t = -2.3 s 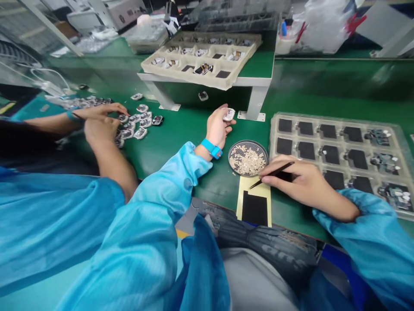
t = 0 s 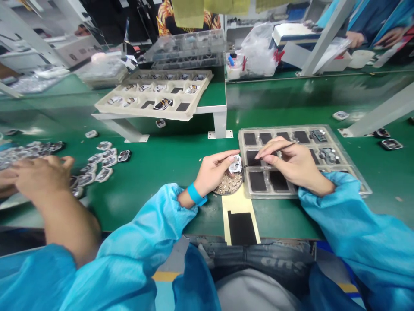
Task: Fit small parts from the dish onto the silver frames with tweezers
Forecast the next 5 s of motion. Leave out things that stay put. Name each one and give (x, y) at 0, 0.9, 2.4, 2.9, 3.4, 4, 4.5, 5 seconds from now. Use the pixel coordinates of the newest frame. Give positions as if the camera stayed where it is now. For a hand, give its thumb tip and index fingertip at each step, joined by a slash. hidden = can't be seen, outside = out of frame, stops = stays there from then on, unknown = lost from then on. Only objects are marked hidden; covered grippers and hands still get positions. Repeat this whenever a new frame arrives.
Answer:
black tweezers: (275, 152) (344, 147) (255, 157) (255, 155) (258, 155) (259, 153) (256, 155) (256, 156)
small circuit board: (329, 155) (329, 155) (239, 163) (239, 159) stops
left hand: (237, 157)/(239, 152) (238, 155)/(238, 159) (230, 152)/(237, 153) (244, 168)/(240, 148) (242, 167)/(240, 148) (244, 168)/(243, 152) (245, 166)/(244, 160) (243, 165)/(242, 160)
right hand: (262, 158)/(260, 159) (331, 156)/(347, 158) (243, 165)/(248, 172) (243, 160)/(247, 169) (243, 160)/(249, 163) (242, 164)/(245, 155) (241, 165)/(244, 163) (241, 165)/(241, 159)

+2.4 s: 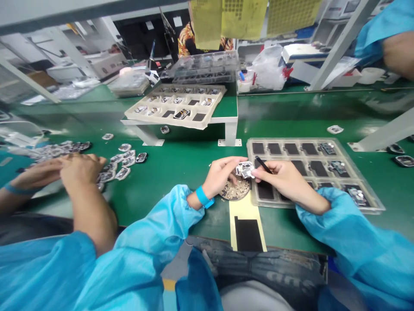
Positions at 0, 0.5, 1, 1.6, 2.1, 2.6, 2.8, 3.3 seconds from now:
left hand: (241, 159)/(246, 161) (253, 175)/(250, 156) (251, 174)/(249, 156) (253, 175)/(252, 159) (254, 173)/(253, 168) (252, 172)/(251, 167) (247, 172)/(250, 169) (244, 172)/(250, 167)
right hand: (252, 172)/(257, 179) (253, 167)/(255, 176) (253, 167)/(257, 171) (251, 171)/(254, 163) (250, 172)/(253, 170) (250, 172)/(250, 166) (255, 169)/(254, 168) (252, 173)/(248, 170)

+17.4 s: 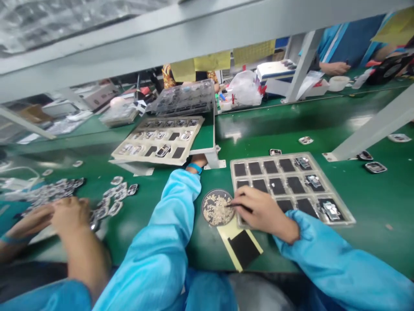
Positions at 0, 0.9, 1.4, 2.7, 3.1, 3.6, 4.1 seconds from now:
black tweezers: (238, 206) (238, 219) (237, 220) (258, 201) stops
silver frame: hidden (212, 184) (229, 196) (231, 200) stops
left hand: (218, 153)/(215, 148) (202, 174)/(212, 170) (233, 194)/(233, 189) (234, 198)/(235, 192) stops
right hand: (239, 206)/(232, 204) (233, 229)/(233, 223) (232, 229)/(233, 226) (246, 203)/(244, 201) stops

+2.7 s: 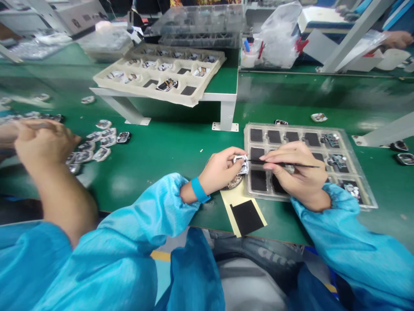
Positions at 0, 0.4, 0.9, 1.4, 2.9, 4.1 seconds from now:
black tweezers: (283, 163) (282, 163) (282, 165) (284, 165) (277, 159) (355, 116)
right hand: (264, 166)/(266, 161) (263, 165)/(265, 161) (262, 167)/(264, 162) (265, 167)/(268, 162) (271, 163)/(276, 161) (335, 124)/(335, 122)

